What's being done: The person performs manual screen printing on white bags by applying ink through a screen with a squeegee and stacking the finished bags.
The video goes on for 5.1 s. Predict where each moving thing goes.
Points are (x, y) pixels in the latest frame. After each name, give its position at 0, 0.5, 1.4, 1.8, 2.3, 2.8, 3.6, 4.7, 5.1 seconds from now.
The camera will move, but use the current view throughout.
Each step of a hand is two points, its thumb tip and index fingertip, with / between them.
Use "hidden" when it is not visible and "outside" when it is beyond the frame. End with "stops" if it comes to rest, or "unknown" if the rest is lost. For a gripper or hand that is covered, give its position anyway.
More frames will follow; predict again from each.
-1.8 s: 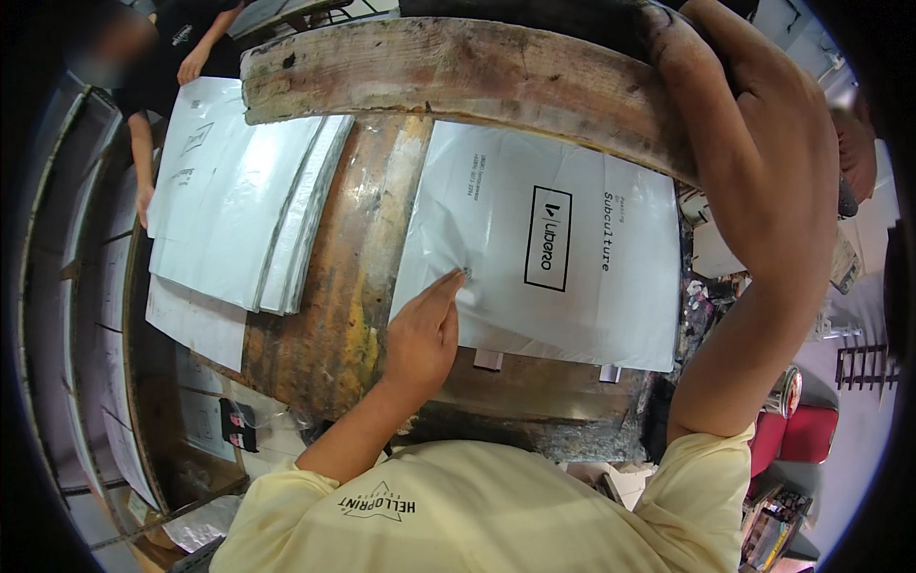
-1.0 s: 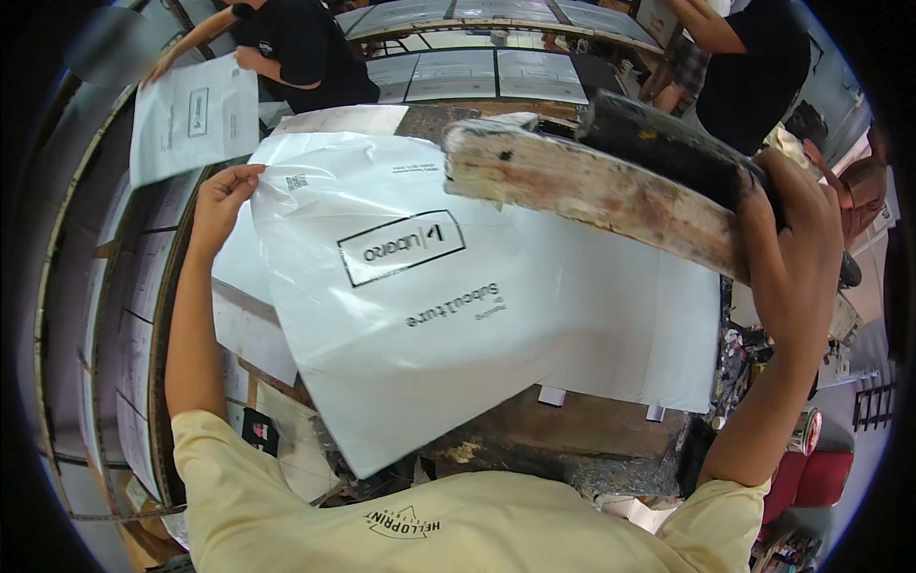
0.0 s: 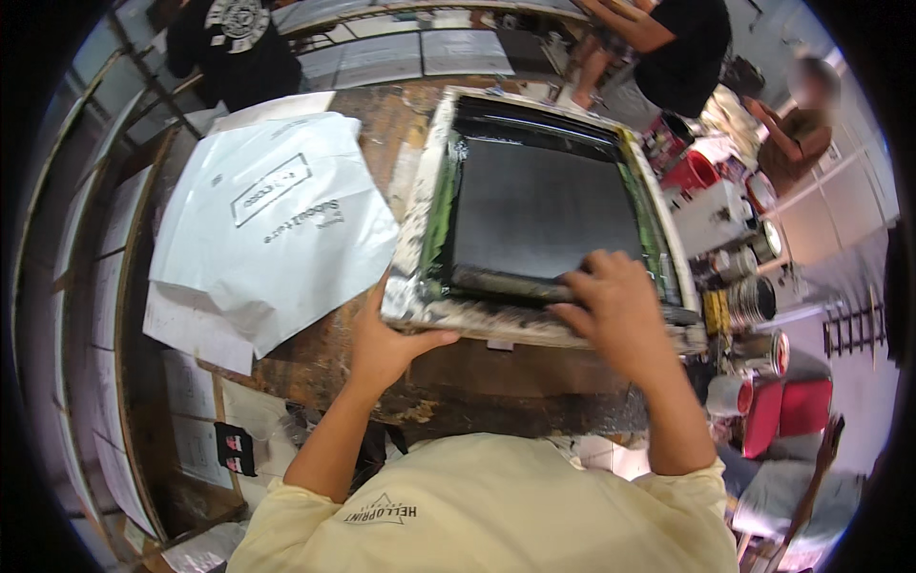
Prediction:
wooden screen printing frame: (541, 215) (533, 230) (535, 231) (555, 224) (565, 157) (521, 104) (537, 102) (534, 135) (524, 117)
black ink-stained squeegee: (572, 294) (541, 252) (550, 233) (566, 305) (619, 136) (607, 67) (621, 78) (615, 95) (608, 83)
white plastic bag: (536, 258) (536, 258) (536, 258) (536, 258) (536, 258) (536, 258) (535, 246) (295, 246) (275, 214)
left hand: (453, 332)/(411, 269) (432, 371)/(399, 322) (440, 362)/(392, 296) (443, 323)/(392, 266) (486, 362)/(435, 309) (491, 354)/(434, 307) (463, 281)/(458, 254) (181, 182)/(186, 179) (390, 269)/(385, 210)
right hand: (561, 309)/(568, 271) (524, 267)/(527, 238) (524, 237)/(541, 225) (542, 312)/(567, 295) (602, 135)/(639, 134) (621, 69)/(649, 87) (621, 70)/(642, 71) (656, 102)/(674, 90) (629, 94)/(652, 73)

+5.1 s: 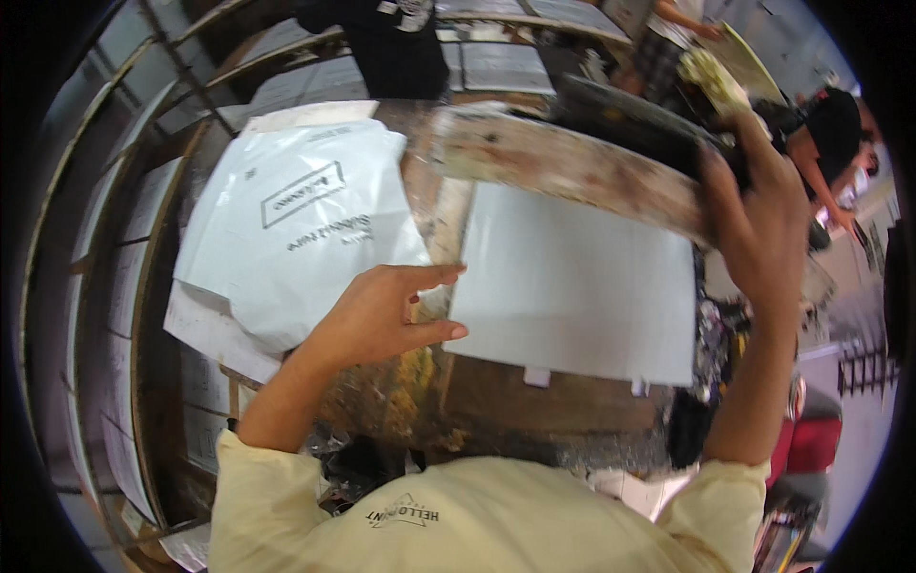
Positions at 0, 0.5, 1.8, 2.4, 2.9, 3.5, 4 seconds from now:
wooden screen printing frame: (594, 165) (587, 273) (579, 262) (615, 258) (656, 203) (627, 161) (621, 172)
black ink-stained squeegee: (680, 140) (585, 365) (594, 240) (649, 305) (712, 165) (708, 144) (699, 143)
white plastic bag: (575, 286) (575, 286) (575, 286) (575, 286) (575, 286) (591, 279) (594, 283)
left hand: (436, 301)/(433, 239) (476, 379)/(444, 321) (468, 392)/(429, 324) (469, 318)/(423, 258) (518, 394)/(475, 335) (476, 329)/(449, 309) (465, 312)/(454, 311)
right hand: (702, 158)/(721, 132) (566, 378)/(577, 353) (567, 244)/(584, 234) (629, 310)/(659, 301) (713, 159)/(734, 183) (729, 143)/(728, 163) (726, 154)/(731, 169)

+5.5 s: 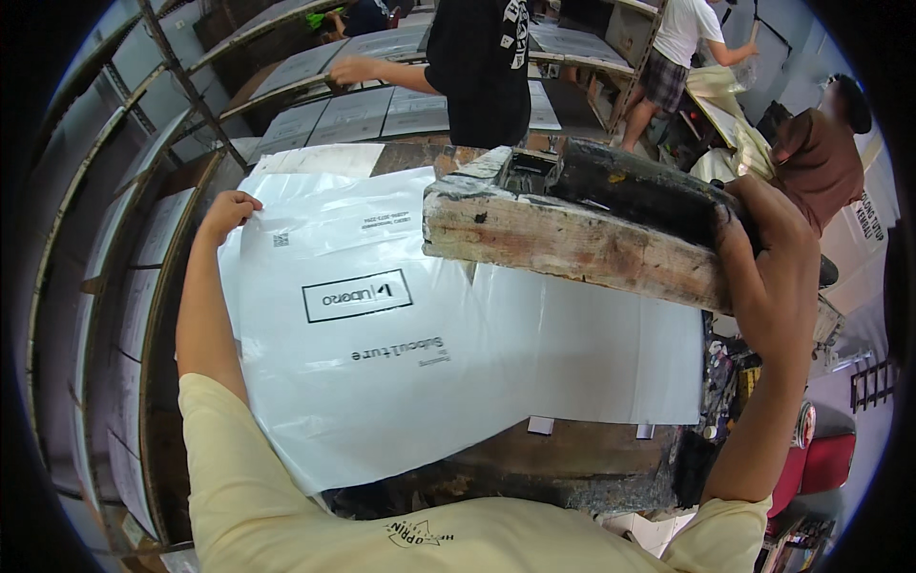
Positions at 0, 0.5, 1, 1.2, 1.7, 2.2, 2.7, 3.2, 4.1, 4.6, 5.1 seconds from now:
wooden screen printing frame: (608, 241) (655, 263) (592, 318) (584, 312) (580, 305) (580, 312) (610, 322) (606, 281) (609, 257) (617, 252) (595, 254)
black ink-stained squeegee: (687, 203) (701, 231) (594, 416) (582, 415) (593, 238) (601, 271) (616, 404) (692, 242) (706, 226) (705, 224) (680, 213)
white plastic bag: (601, 351) (601, 351) (601, 351) (601, 351) (601, 351) (601, 351) (601, 351) (601, 351) (608, 355) (553, 348) (382, 279)
left hand: (248, 213)/(258, 208) (343, 234)/(328, 176) (479, 427)/(444, 372) (470, 434)/(442, 383) (467, 449)/(437, 389) (476, 439)/(436, 374) (479, 406)/(446, 361) (523, 434)/(479, 379) (493, 344)/(459, 311) (370, 283)/(358, 243) (251, 198)/(254, 191)
right hand: (724, 219)/(740, 203) (701, 237)/(722, 206) (571, 428)/(584, 407) (563, 432)/(571, 404) (577, 245)/(588, 234) (578, 274)/(594, 265) (593, 405)/(615, 388) (695, 253)/(716, 237) (706, 237)/(720, 213) (713, 232)/(729, 218) (736, 242)/(751, 215)

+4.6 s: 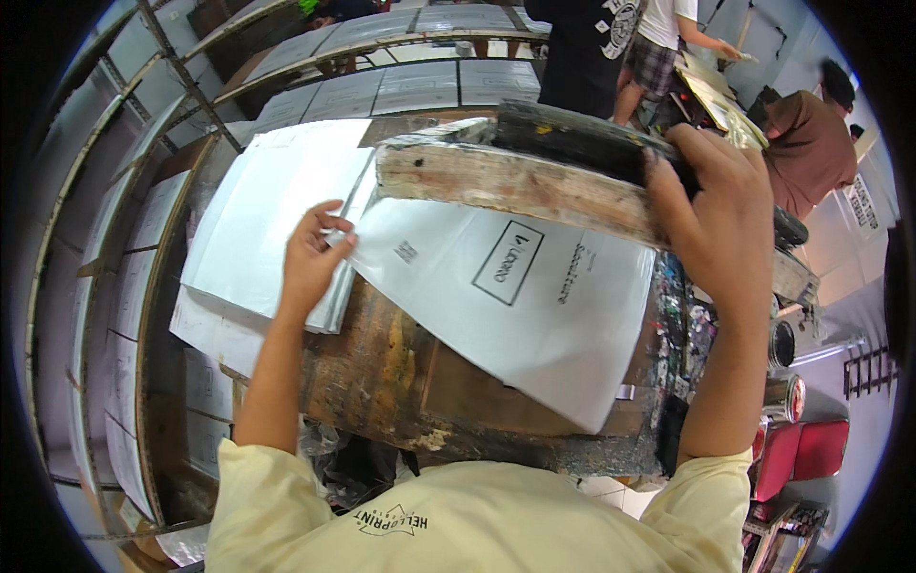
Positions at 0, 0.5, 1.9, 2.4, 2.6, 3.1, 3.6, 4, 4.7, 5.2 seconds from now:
wooden screen printing frame: (565, 186) (553, 196) (539, 199) (546, 180) (553, 182) (566, 194) (623, 219) (638, 213) (631, 198) (603, 185)
black ink-stained squeegee: (651, 158) (632, 154) (635, 169) (642, 152) (643, 157) (647, 165) (663, 189) (666, 177) (785, 231) (664, 156)
white plastic bag: (515, 286) (363, 237) (567, 54) (567, 54) (567, 54) (567, 54) (567, 54) (567, 54) hidden hidden
bundle of white plastic bags: (265, 222) (265, 222) (265, 222) (265, 222) (266, 208) (260, 210) (259, 203) (262, 207) (472, 255) (538, 271)
left hand: (351, 239)/(340, 203) (244, 172)/(247, 166) (304, 243)/(298, 242) (330, 248)/(323, 222) (321, 242)/(322, 214) (310, 233)/(314, 221) (296, 219)/(289, 216) (298, 191)/(286, 190) (580, 250)/(580, 246) (662, 285)/(661, 282)
right hand: (657, 161)/(678, 153) (685, 174)/(704, 153) (645, 177)/(672, 172) (649, 155)/(676, 149) (646, 160)/(672, 145) (646, 165)/(670, 156) (627, 169)/(657, 169) (620, 154)/(646, 153) (645, 139)/(671, 182) (641, 136)/(676, 157)

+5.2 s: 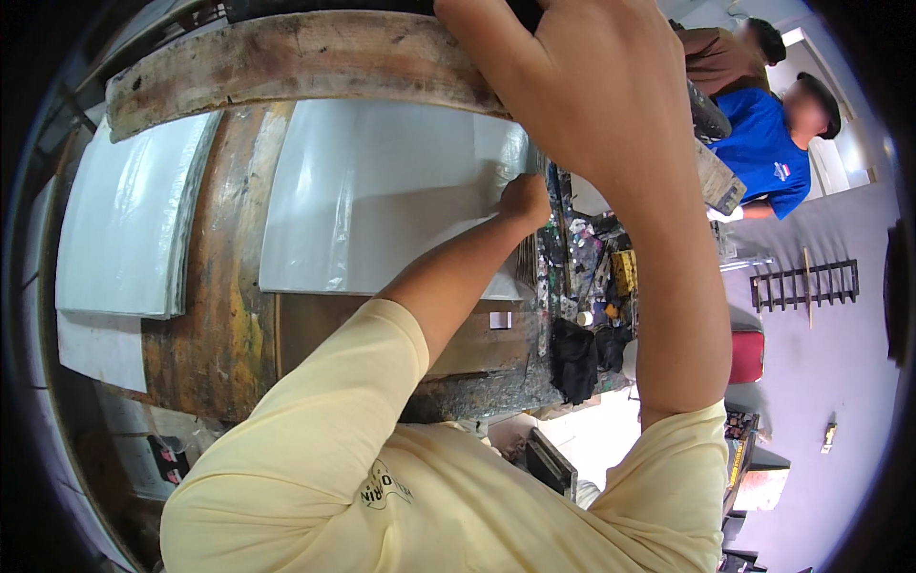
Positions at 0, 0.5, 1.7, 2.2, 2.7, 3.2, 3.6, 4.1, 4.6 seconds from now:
wooden screen printing frame: (401, 60) (398, 61) (441, 52) (387, 76) (423, 55) (420, 35) (424, 38) (368, 64) (439, 35)
black ink-stained squeegee: (501, 11) (478, 3) outside outside outside outside outside outside outside
bundle of white plastic bags: (394, 198) (413, 200) (425, 203) (422, 206) (425, 218) (425, 237) (427, 221) (425, 211) (421, 210)
left hand: (538, 199)/(536, 196) (404, 171)/(372, 148) (306, 187)/(294, 184) (305, 191)/(291, 191) (426, 125)/(418, 102) (467, 107)/(456, 90) (462, 90)/(453, 68) (348, 97)/(345, 82) (315, 203)/(277, 185)
right hand: outside/(526, 20) outside/(527, 33) outside/(531, 12) outside/(532, 46) outside/(535, 28) outside/(537, 25) outside/(534, 21) outside/(532, 33) outside/(543, 34)

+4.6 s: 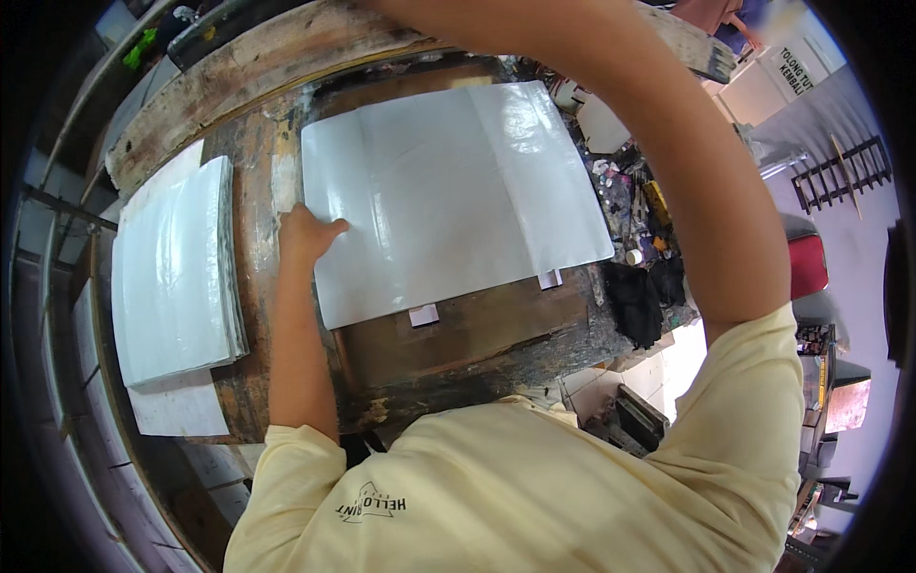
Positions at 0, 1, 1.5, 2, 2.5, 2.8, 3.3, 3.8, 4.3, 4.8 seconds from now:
wooden screen printing frame: (358, 40) (372, 46) (343, 46) (417, 192) (434, 189) (431, 186) (429, 186) (428, 183) (387, 143) (287, 69)
black ink-stained squeegee: (236, 21) (271, 3) (223, 40) (461, 243) (454, 264) (420, 134) (410, 89) (454, 247) (415, 117) hidden
left hand: (344, 221)/(305, 217) (516, 262)/(516, 204) (526, 258)/(513, 186) (361, 332)/(315, 295) (377, 361)/(329, 325) (383, 368)/(333, 335) (384, 369)/(317, 330) (376, 346)/(317, 311) (302, 281)/(226, 246) (423, 337)/(350, 299)
right hand: outside outside/(463, 1) outside (445, 263)/(451, 228) (448, 287)/(434, 251) (402, 152)/(408, 133) (383, 100)/(401, 87) (431, 262)/(445, 238) (401, 133)/(427, 98) outside

